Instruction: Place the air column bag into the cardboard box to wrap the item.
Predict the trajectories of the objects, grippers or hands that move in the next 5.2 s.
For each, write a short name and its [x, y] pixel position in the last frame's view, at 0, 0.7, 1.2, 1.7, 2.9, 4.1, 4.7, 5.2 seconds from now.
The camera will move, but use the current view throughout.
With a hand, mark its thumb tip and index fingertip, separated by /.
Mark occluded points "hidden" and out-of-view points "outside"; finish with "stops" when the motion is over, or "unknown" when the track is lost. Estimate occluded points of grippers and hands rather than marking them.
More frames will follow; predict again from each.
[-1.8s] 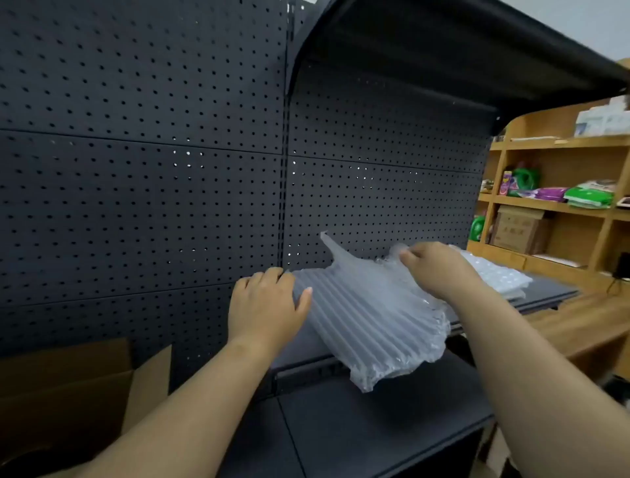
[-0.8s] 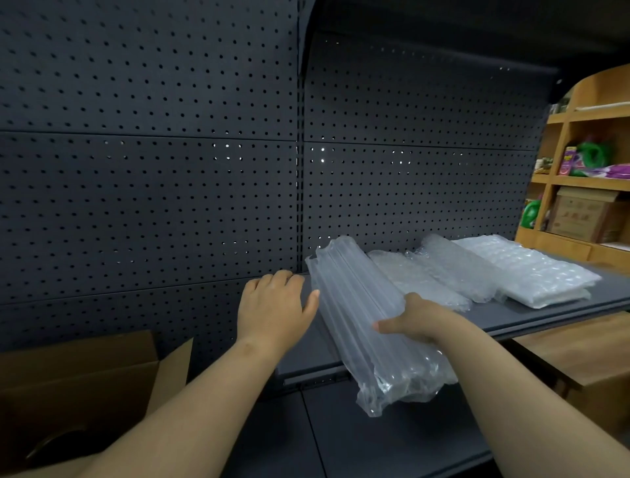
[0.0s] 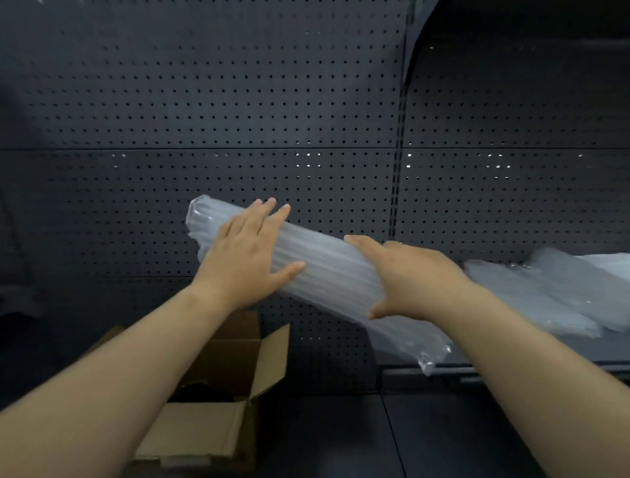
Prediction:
clear air column bag: [317, 276] [184, 290] [175, 310] [171, 312] [191, 314] [192, 330] [204, 335] [208, 344]
left hand: [307, 259]/[285, 199] [144, 294]/[142, 273] [141, 315]/[145, 293] [133, 321]/[131, 302] [161, 320]/[149, 311] [164, 336]/[153, 326] [179, 341]/[170, 332] [184, 349]/[176, 340]
right hand: [362, 311]/[344, 230] [226, 306]/[230, 261] [211, 322]/[222, 303] [208, 316]/[221, 302] [216, 303]/[240, 304] [221, 316]/[233, 314] [231, 321]/[242, 319] [236, 330]/[250, 324]

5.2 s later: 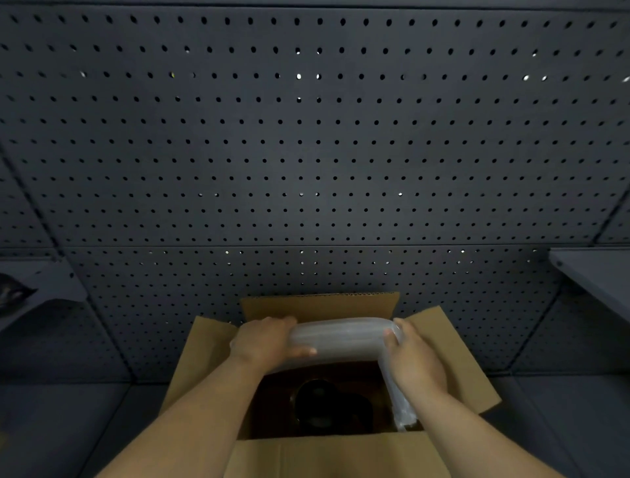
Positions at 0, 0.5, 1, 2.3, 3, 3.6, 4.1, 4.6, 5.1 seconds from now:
clear air column bag: [345, 340] [343, 349] [341, 351] [339, 358] [335, 367] [337, 367] [337, 371] [323, 366] [323, 366]
left hand: [314, 348]/[291, 331] [316, 356]/[297, 337] [317, 353]/[298, 334] [302, 359]/[303, 341] [284, 377]/[302, 349] [281, 375]/[303, 349] [281, 375]/[304, 351] [287, 364]/[292, 355] [301, 363]/[285, 365]
right hand: [389, 325]/[395, 311] [386, 335]/[387, 319] [382, 336]/[383, 319] [379, 368]/[370, 341] [378, 370]/[373, 343] [376, 371]/[373, 352] [375, 375]/[374, 353] [378, 380]/[374, 369] [365, 366]/[369, 353]

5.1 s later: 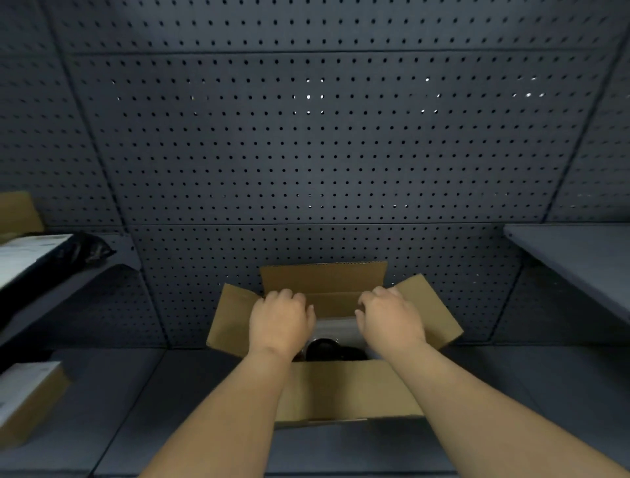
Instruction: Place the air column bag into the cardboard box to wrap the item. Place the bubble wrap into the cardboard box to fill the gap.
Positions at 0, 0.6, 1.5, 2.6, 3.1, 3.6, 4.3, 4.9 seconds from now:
left hand: [310, 298]/[298, 304] [430, 341]/[404, 342] outside outside outside outside outside outside
right hand: [357, 300]/[360, 296] [518, 367]/[511, 355] outside outside outside outside outside outside

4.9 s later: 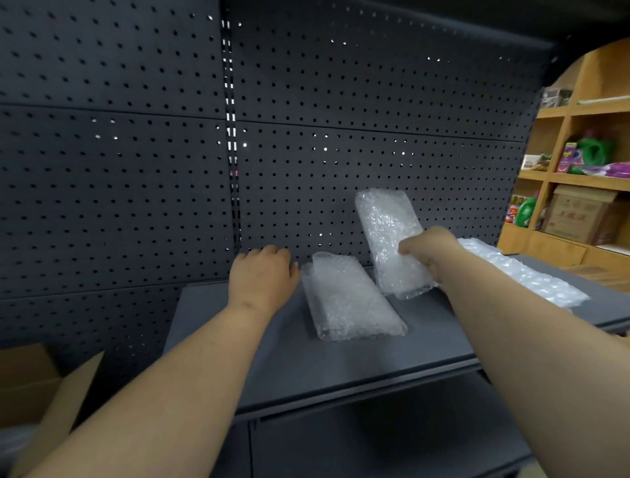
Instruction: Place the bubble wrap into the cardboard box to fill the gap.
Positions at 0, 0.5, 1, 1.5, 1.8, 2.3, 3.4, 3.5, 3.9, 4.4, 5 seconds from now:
folded bubble wrap: [396, 242] [248, 266] outside outside outside outside outside outside outside outside outside
left hand: [291, 257]/[278, 264] [172, 272]/[162, 276] outside outside outside outside outside outside outside outside outside
right hand: [405, 251]/[416, 248] [273, 269]/[298, 263] [113, 333]/[114, 329] outside outside outside outside outside outside outside outside

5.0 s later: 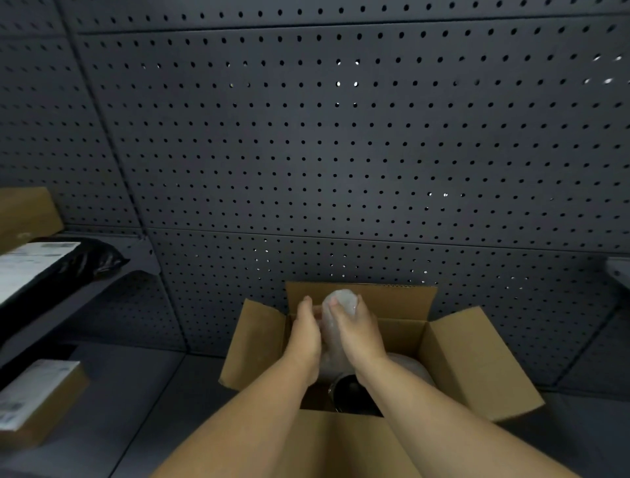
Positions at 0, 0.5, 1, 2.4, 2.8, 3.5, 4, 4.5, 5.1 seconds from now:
folded bubble wrap: [337, 327] [329, 333] [306, 370] [301, 387] [299, 389] [300, 391] [298, 393] [307, 385] [307, 385]
left hand: [310, 297]/[338, 307] [298, 302]/[325, 309] [280, 356]/[279, 344] [290, 358]/[288, 333] [290, 359]/[288, 332] [290, 360]/[289, 332] [290, 361]/[289, 332] [289, 360]/[289, 334] [383, 342]/[367, 339]
right hand: [327, 295]/[349, 292] [329, 318]/[355, 295] [306, 353]/[313, 330] [307, 398]/[295, 378] [304, 395]/[296, 378] [309, 402]/[303, 388] [306, 405]/[295, 387] [317, 389]/[301, 379] [418, 354]/[412, 344]

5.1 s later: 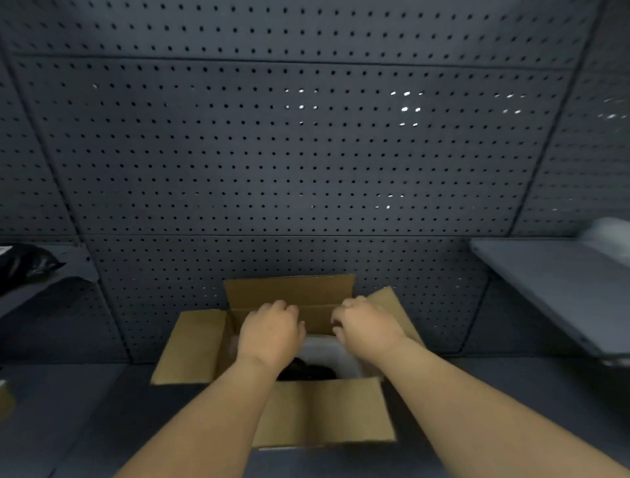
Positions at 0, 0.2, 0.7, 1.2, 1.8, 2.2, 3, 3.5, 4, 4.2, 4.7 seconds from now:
folded bubble wrap: [612, 239] [612, 239] [612, 239] [612, 239] [612, 239] [612, 239] outside outside outside outside [609, 243]
left hand: [304, 313]/[294, 315] [363, 334]/[347, 334] [489, 359]/[463, 356] [579, 333]/[539, 317] outside outside outside outside outside outside [625, 209]/[610, 157]
right hand: [333, 321]/[332, 316] [400, 334]/[394, 331] [533, 356]/[517, 341] outside/[626, 328] outside outside outside outside outside outside outside

